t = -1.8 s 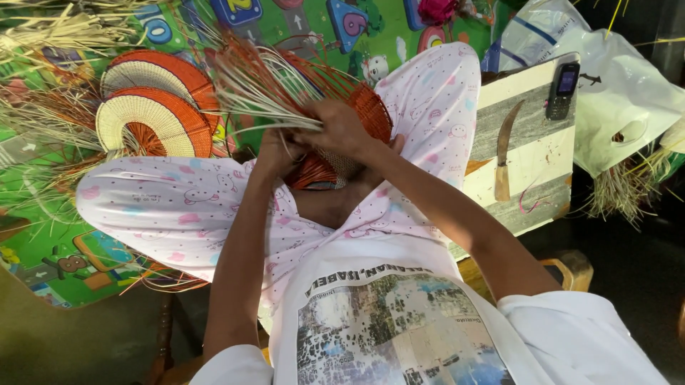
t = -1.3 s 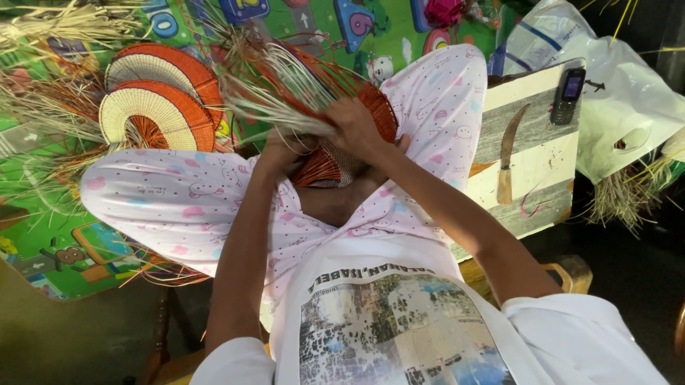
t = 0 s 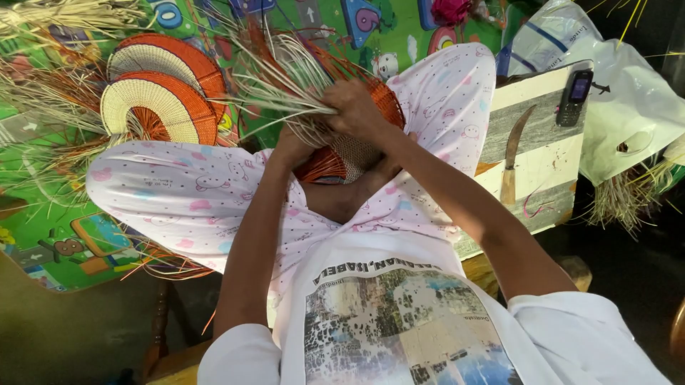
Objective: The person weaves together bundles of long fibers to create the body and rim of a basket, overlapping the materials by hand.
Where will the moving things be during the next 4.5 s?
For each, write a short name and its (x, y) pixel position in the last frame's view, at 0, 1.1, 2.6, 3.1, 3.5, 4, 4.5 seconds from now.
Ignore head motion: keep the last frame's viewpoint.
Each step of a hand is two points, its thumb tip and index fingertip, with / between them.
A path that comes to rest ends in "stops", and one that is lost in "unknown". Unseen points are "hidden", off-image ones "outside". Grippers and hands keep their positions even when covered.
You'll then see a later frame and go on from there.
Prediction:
left hand: (336, 131)/(328, 121) (337, 132)/(326, 120) (345, 124)/(339, 113) (339, 128)/(339, 118) (345, 124)/(341, 120) (340, 122)/(338, 115) (349, 124)/(334, 109)
right hand: (317, 120)/(331, 116) (332, 115)/(342, 112) (334, 123)/(338, 115) (344, 126)/(350, 125) (340, 112)/(346, 108) (339, 107)/(342, 106) (342, 127)/(350, 116)

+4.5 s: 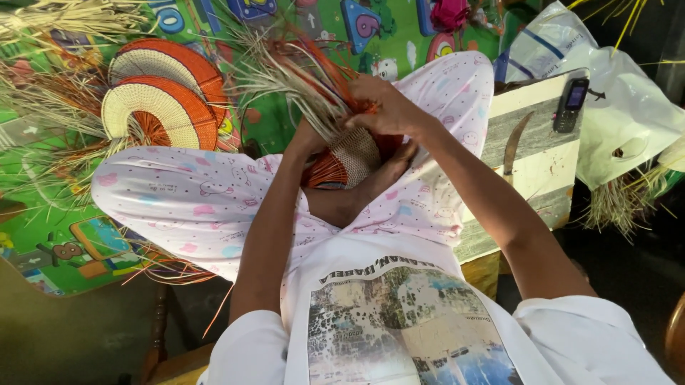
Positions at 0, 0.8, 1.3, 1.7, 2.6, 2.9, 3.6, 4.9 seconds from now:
left hand: (350, 126)/(335, 111) (356, 125)/(342, 110) (353, 122)/(347, 113) (355, 123)/(354, 119) (358, 128)/(353, 124) (354, 127)/(350, 121) (362, 111)/(350, 103) (354, 100)/(352, 98)
right hand: (344, 129)/(352, 118) (341, 100)/(344, 101) (332, 99)/(348, 101) (339, 93)/(336, 93) (350, 95)/(352, 93) (360, 111)/(365, 99) (333, 88)/(336, 85) (358, 116)/(362, 110)

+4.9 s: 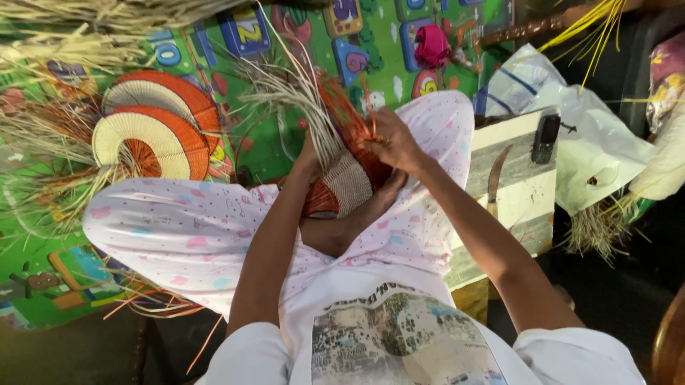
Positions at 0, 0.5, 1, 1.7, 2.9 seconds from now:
right hand: (356, 140)/(360, 134) (365, 133)/(371, 129) (357, 143)/(359, 135) (367, 129)/(373, 120) (363, 140)/(368, 135)

